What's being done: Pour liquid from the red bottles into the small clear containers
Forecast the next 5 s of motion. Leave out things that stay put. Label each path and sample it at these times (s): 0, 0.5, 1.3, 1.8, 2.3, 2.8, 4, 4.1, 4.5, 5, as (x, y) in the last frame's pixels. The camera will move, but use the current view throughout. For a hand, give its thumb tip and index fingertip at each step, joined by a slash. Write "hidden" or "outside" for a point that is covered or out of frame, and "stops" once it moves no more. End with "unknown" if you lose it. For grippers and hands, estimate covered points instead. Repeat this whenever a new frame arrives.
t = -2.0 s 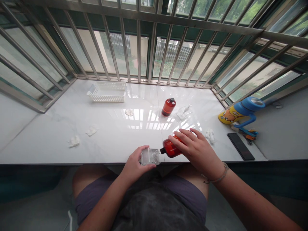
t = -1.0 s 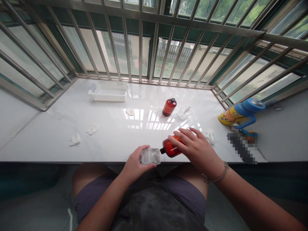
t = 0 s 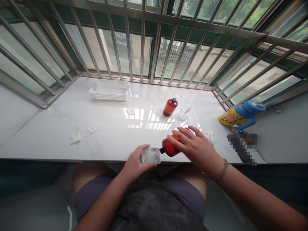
red bottle: (173, 146) (172, 146) (170, 146) (169, 145) (168, 144) (167, 144) (166, 142) (167, 142) (173, 143) (169, 145)
small clear square container: (151, 155) (150, 156) (150, 155) (151, 154) (152, 154) (152, 155) (149, 152) (148, 151) (142, 146) (142, 145)
left hand: (155, 164)/(150, 147) (155, 165)/(150, 146) (155, 165)/(150, 147) (158, 164)/(151, 146) (158, 164)/(150, 146) (159, 165)/(151, 146) (155, 162)/(147, 144) (154, 162)/(145, 144) (147, 156)/(138, 139) (143, 152)/(137, 138)
right hand: (180, 143)/(168, 138) (180, 142)/(168, 138) (177, 142)/(165, 139) (176, 141)/(165, 138) (174, 140)/(165, 138) (173, 139)/(163, 138) (174, 139)/(163, 133) (174, 142)/(165, 132) (168, 150)/(175, 135) (164, 151)/(172, 138)

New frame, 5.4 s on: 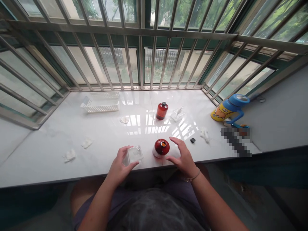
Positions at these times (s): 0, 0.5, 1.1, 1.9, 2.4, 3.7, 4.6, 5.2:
black bottle cap: (193, 140) (193, 140) (167, 145) (165, 145) (163, 145) (163, 146) stops
left hand: (137, 161)/(130, 148) (136, 161)/(130, 148) (151, 161)/(140, 140) (168, 154)/(164, 135) (169, 154)/(164, 135) (169, 154)/(163, 135) (167, 150)/(163, 137) (162, 151)/(159, 139)
right hand: (167, 155)/(172, 138) (193, 141)/(193, 138) (169, 148)/(166, 143) (165, 148)/(158, 143) (168, 155)/(169, 150) (166, 151)/(170, 142) (164, 148)/(171, 146) (164, 151)/(170, 149)

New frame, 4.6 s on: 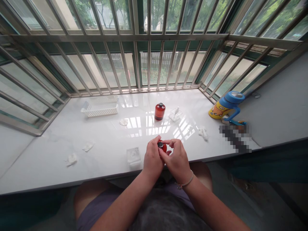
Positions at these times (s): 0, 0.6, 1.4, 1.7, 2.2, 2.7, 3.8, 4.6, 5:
red bottle: (163, 149) (160, 150) (182, 125) stops
small clear square container: (133, 157) (133, 157) (133, 157) (132, 155) (116, 149) (124, 153) (151, 161) stops
black bottle cap: (160, 145) (159, 147) (188, 119) stops
white pump top with tube: (205, 135) (205, 135) hidden hidden (208, 133) hidden (155, 158) (152, 159) (152, 159)
left hand: (165, 150)/(160, 137) (160, 151)/(156, 139) (138, 158)/(129, 142) (134, 161)/(132, 146) (121, 155)/(111, 143) (128, 158)/(120, 146) (152, 168)/(150, 151) (151, 170)/(145, 148) (152, 169)/(145, 148)
right hand: (162, 148)/(168, 145) (161, 151)/(167, 148) (186, 122)/(196, 119) (200, 127)/(204, 124) (205, 133)/(210, 131) unknown

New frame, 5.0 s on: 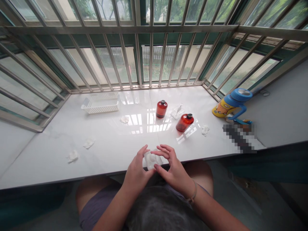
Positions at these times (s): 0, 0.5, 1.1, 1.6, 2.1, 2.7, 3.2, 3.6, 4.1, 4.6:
small clear square container: (153, 161) (155, 163) (157, 164) (156, 164) (158, 162) (160, 160) (138, 159) (125, 161) (121, 159) (121, 159)
white pump top with tube: (154, 158) (157, 161) (157, 162) (157, 162) (159, 159) (161, 156) (137, 157) (122, 159) (119, 157) (119, 157)
crumpled white tissue: (205, 130) (205, 130) (205, 130) (205, 130) (205, 130) (205, 130) (204, 132) (202, 133) (165, 138) (146, 147)
left hand: (153, 167)/(146, 146) (153, 171)/(151, 149) (155, 172)/(151, 150) (155, 171)/(152, 150) (155, 168)/(155, 151) (157, 165)/(156, 150) (142, 163)/(133, 150) (129, 162)/(118, 152) (126, 161)/(114, 151) (125, 160)/(115, 151)
right hand: (157, 165)/(161, 148) (155, 165)/(160, 151) (157, 168)/(161, 148) (159, 166)/(160, 152) (157, 162)/(166, 161) (158, 159)/(163, 156) (199, 132)/(201, 128) (202, 135)/(201, 133) (165, 149)/(163, 145) (161, 143)/(159, 139)

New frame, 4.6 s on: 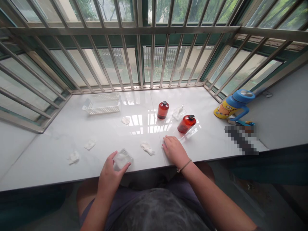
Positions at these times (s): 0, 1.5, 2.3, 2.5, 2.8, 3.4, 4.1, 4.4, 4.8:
small clear square container: (123, 160) (123, 160) (116, 162) (112, 161) (109, 160) (107, 161) (107, 161) (109, 161) (119, 160)
white pump top with tube: (121, 158) (121, 158) (113, 159) (110, 159) (107, 159) (105, 159) (106, 159) (107, 159) (117, 158)
crumpled white tissue: (147, 149) (168, 130) (150, 129) (130, 142) (156, 123) (147, 124) (180, 145) (218, 146) (223, 147)
left hand: (127, 162)/(116, 152) (127, 162)/(117, 153) (120, 162)/(109, 155) (117, 161)/(105, 154) (114, 161)/(102, 155) (113, 160)/(100, 153) (114, 160)/(100, 153) (116, 160)/(102, 153) (124, 160)/(112, 152)
right hand: (163, 145)/(161, 140) (165, 135)/(161, 133) (149, 136)/(147, 132) (134, 153)/(131, 150) (154, 128)/(152, 125) (150, 130)/(145, 125) (183, 158)/(177, 149) (216, 152)/(216, 146) (206, 145)/(205, 141)

